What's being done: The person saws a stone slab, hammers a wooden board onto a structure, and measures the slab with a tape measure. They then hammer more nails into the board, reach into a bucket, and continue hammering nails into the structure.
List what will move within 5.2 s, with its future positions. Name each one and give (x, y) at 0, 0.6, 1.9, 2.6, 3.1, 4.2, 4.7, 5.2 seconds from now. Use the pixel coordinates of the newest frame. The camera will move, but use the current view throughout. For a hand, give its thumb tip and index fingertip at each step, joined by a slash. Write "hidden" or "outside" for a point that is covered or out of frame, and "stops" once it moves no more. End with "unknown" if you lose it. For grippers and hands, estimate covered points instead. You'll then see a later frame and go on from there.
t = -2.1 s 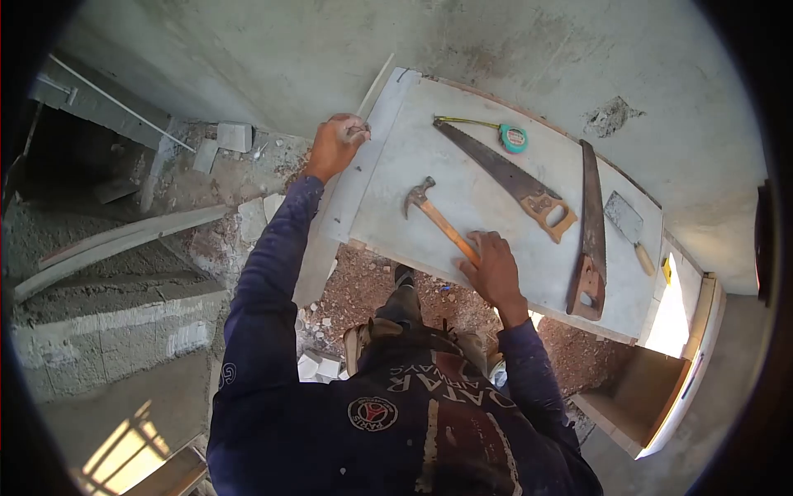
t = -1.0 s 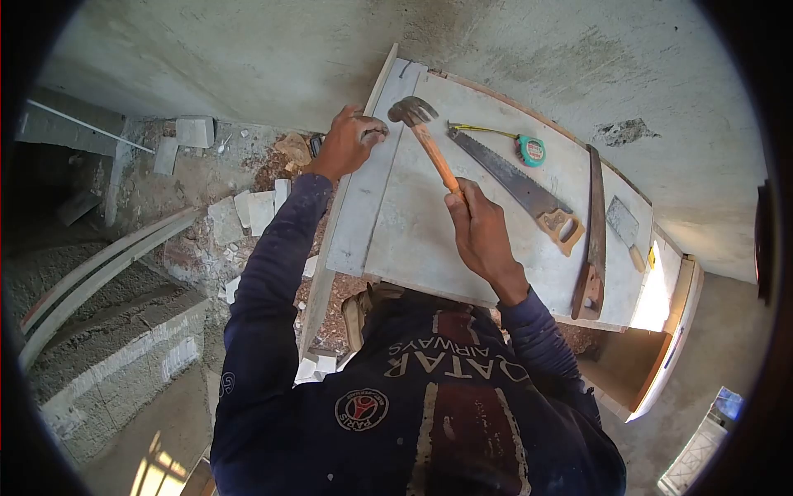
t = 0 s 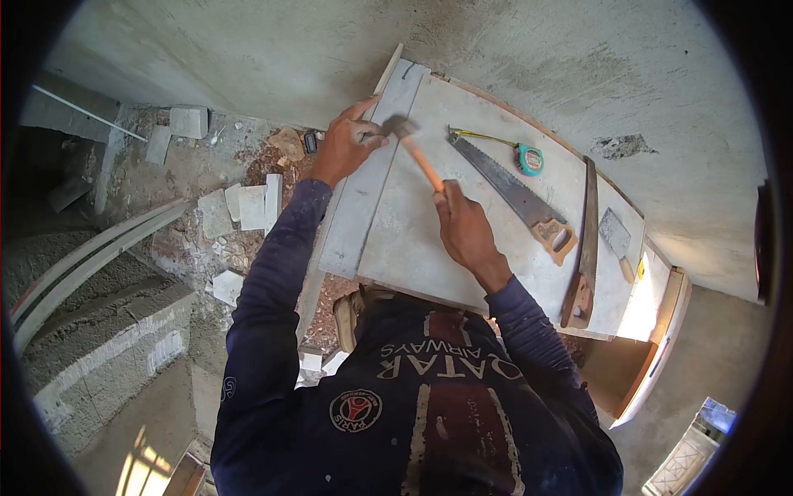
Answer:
claw hammer with orange wooden handle: (419, 157) (435, 145) (419, 165) (427, 165) (420, 170) (508, 264) (470, 224) (419, 165)
left hand: (383, 140)/(382, 134) (383, 142)/(382, 137) (381, 142)/(382, 138) (379, 145)/(385, 128) (358, 174)/(348, 144) (493, 372)/(492, 363) (376, 349)/(370, 342) (338, 341)/(335, 340)
right hand: (440, 194)/(446, 188) (444, 195)/(448, 190) (435, 202)/(443, 199) (436, 207)/(444, 205) (432, 206)/(436, 203) (509, 371)/(512, 361) (488, 254)/(499, 239) (426, 210)/(432, 204)

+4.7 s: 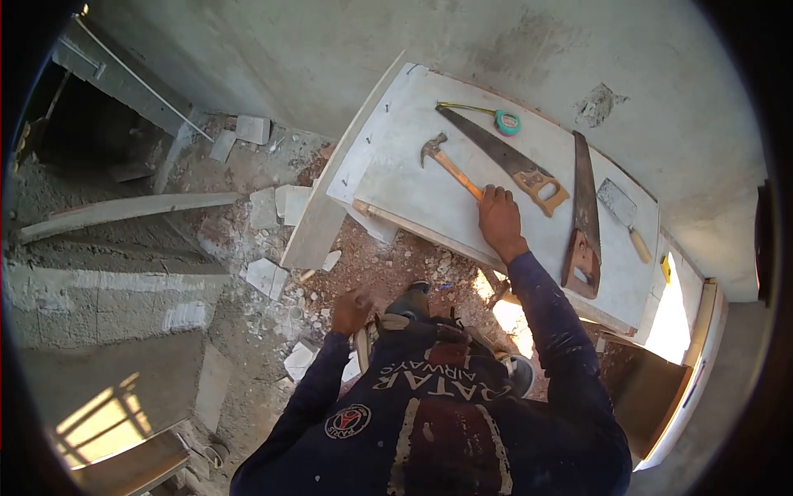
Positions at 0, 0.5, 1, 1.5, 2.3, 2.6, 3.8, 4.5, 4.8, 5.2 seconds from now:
claw hammer with orange wooden handle: (455, 171) (399, 108) (432, 145) (465, 191) (465, 191) (465, 191) (465, 191) (451, 175) (454, 162) (447, 108)
metal nail: hidden hidden hidden hidden hidden hidden (543, 321) (390, 72) (402, 71) (403, 69)
left hand: (370, 302)/(367, 297) (344, 313)/(342, 314) (351, 313)/(350, 316) (366, 298)/(369, 296) (399, 358)/(399, 349) (402, 362)/(398, 350) (537, 330)/(545, 315) (396, 75)/(395, 74) (407, 74)/(407, 72) (405, 71)/(407, 69)
right hand: (478, 206)/(487, 193) (407, 142)/(415, 144) (454, 178)/(461, 171) (491, 310)/(498, 302) (499, 378)/(495, 377) (492, 370)/(489, 371) (547, 323)/(557, 324) (473, 202)/(479, 190) (469, 192)/(472, 185) (455, 139)/(454, 138)

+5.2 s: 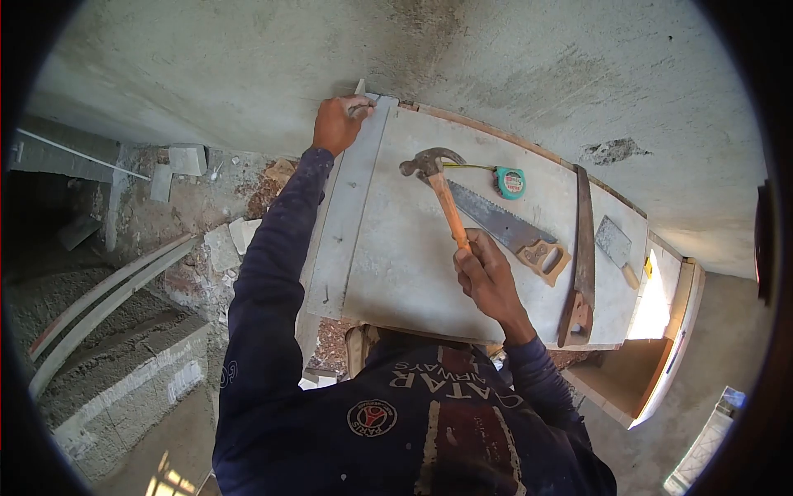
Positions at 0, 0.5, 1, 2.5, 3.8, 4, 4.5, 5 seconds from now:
claw hammer with orange wooden handle: (446, 201) (436, 157) (424, 125) (417, 125) (404, 107) (413, 119) (442, 177) (434, 232)
left hand: (367, 110)/(368, 104) (372, 103)/(373, 97) (369, 104)/(371, 99) (370, 106)/(369, 100) (373, 106)/(370, 104) (369, 102)/(368, 97) (363, 122)/(363, 116) (339, 180)/(343, 170)
right hand: (461, 253)/(456, 242) (450, 210)/(445, 200) (440, 179)/(437, 168) (434, 178)/(435, 166) (422, 152)/(426, 134) (426, 162)/(431, 142) (454, 219)/(455, 205) (464, 261)/(463, 239)

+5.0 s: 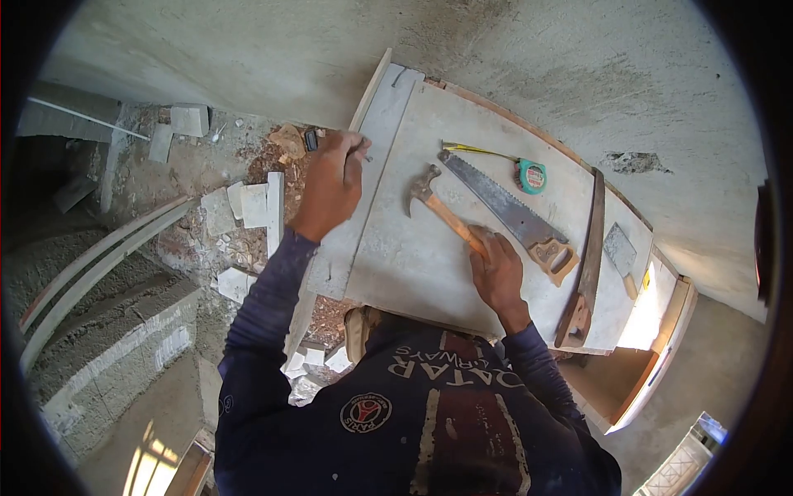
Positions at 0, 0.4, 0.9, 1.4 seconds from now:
claw hammer with orange wooden handle: (450, 218) (445, 223) (442, 233) (417, 137)
left hand: (358, 153)/(363, 143) (352, 229)/(347, 213) (362, 194)/(360, 172) (391, 209)/(389, 192)
right hand: (476, 251)/(478, 229) (464, 262)/(466, 222) (452, 269)/(454, 235) (406, 143)/(412, 138)

